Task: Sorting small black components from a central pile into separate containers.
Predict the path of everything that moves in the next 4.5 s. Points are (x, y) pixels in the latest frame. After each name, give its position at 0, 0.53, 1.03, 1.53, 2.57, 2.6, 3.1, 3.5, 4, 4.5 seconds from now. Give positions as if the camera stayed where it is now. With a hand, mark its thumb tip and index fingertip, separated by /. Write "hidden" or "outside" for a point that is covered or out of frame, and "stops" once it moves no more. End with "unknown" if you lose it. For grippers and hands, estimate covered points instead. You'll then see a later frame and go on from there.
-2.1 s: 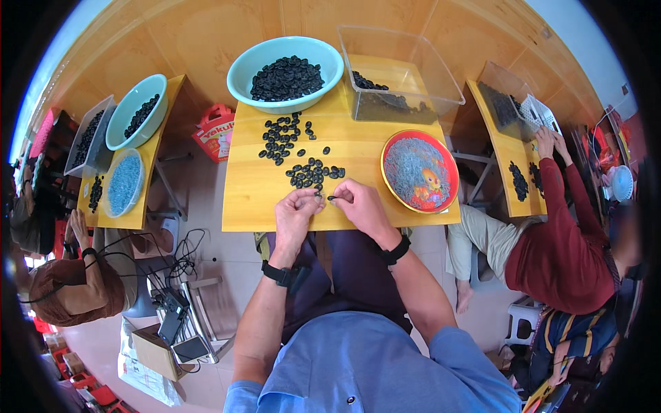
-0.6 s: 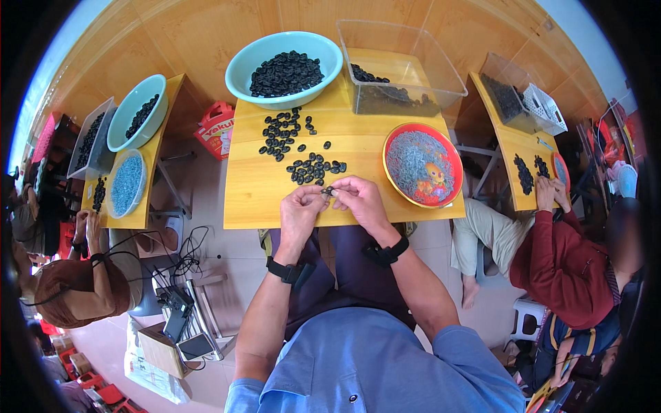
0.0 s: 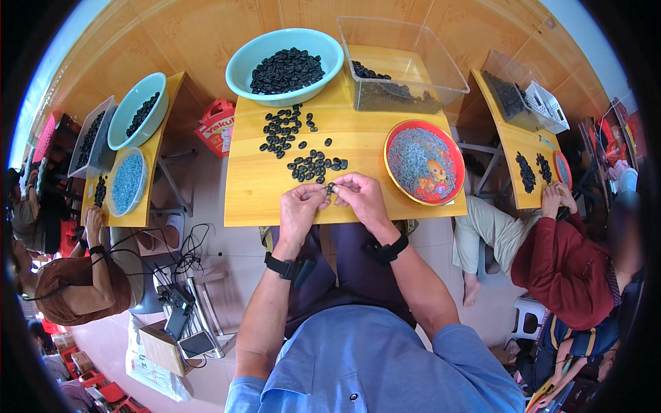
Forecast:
small black oval component: (330, 188) (331, 189) (331, 189) (335, 200) (337, 207) (336, 207) hidden hidden hidden hidden
small black oval component: (314, 129) (314, 129) (314, 129) (314, 129) (314, 129) (314, 129) (314, 129) (314, 129) (312, 129) (314, 147)
left hand: (323, 191)/(324, 188) (323, 191)/(324, 189) (326, 191)/(326, 188) (340, 210)/(337, 194) (339, 213)/(335, 204) (339, 213)/(335, 205) (322, 187)/(322, 181) stops
right hand: (337, 187)/(335, 184) (336, 189)/(335, 186) (337, 189)/(334, 186) (342, 196)/(340, 188) (338, 202)/(341, 195) (339, 204)/(341, 196) (353, 97)/(348, 92) (340, 147)/(337, 148) (327, 132)/(316, 126) (347, 133)/(344, 133)

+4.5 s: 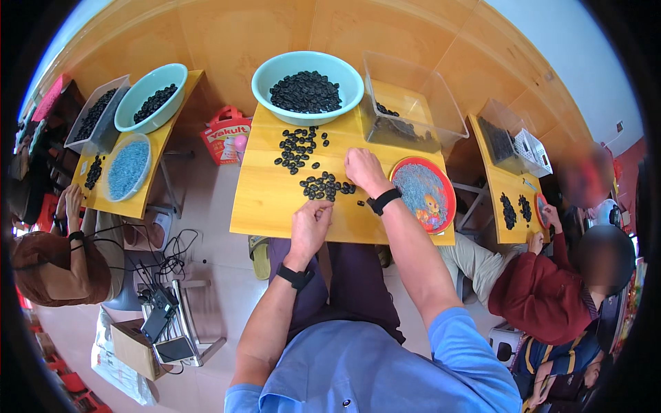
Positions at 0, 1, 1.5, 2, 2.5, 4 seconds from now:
small black oval component: (325, 169) (327, 209) stops
right hand: (353, 161)/(350, 160) (403, 204)/(401, 204) (430, 218)/(426, 218) (426, 215)/(424, 213) (424, 215)/(421, 216) (336, 210)/(335, 209)

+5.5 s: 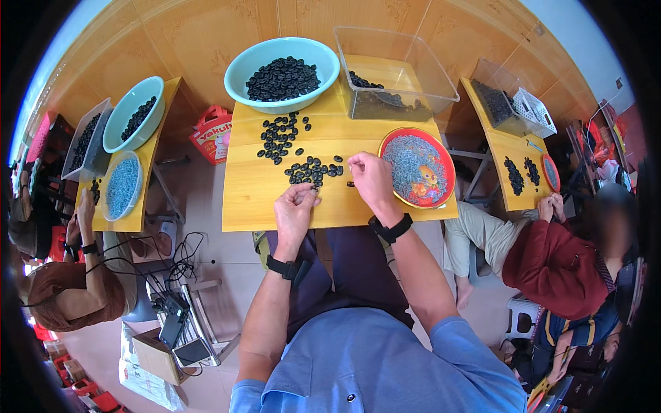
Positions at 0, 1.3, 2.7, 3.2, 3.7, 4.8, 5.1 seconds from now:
small black oval component: (314, 188) (321, 192) (319, 191) (321, 191) (325, 204) (327, 209) hidden
left hand: (313, 191)/(313, 186) (312, 192)/(312, 187) (315, 195)/(316, 191) (317, 192)/(317, 189) (327, 214)/(324, 197) (319, 213)/(310, 192) (286, 197)/(284, 197)
right hand: (352, 163)/(351, 160) (328, 192)/(324, 187) (329, 190)/(324, 187) (328, 189)/(324, 187) (329, 197)/(329, 195) (330, 202)/(328, 201) (341, 107)/(336, 103)

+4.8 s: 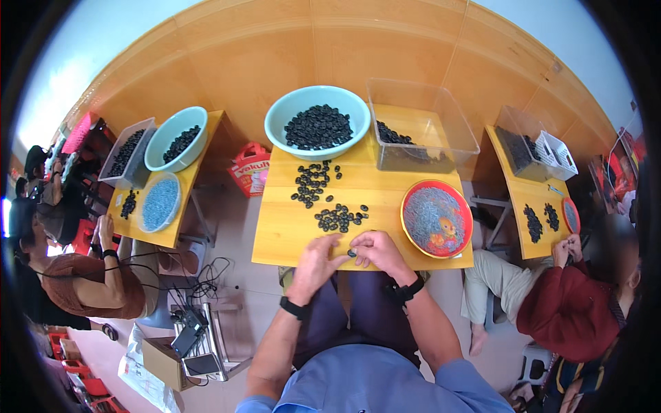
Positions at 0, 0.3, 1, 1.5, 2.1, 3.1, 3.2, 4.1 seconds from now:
small black plastic piece: hidden (373, 233) (372, 233) (356, 241) (357, 249) (347, 243) stops
left hand: (345, 255)/(339, 236) (316, 238)/(314, 237) (319, 241)/(316, 240) (332, 242)/(333, 239) (346, 248)/(349, 246) (341, 245)/(343, 241) stops
right hand: (355, 247)/(354, 245) (371, 162)/(367, 157) (380, 233)/(380, 231) (355, 243)/(357, 242) (356, 252)/(358, 249) (442, 240)/(442, 238) (450, 237)/(449, 235) (449, 240)/(447, 239)

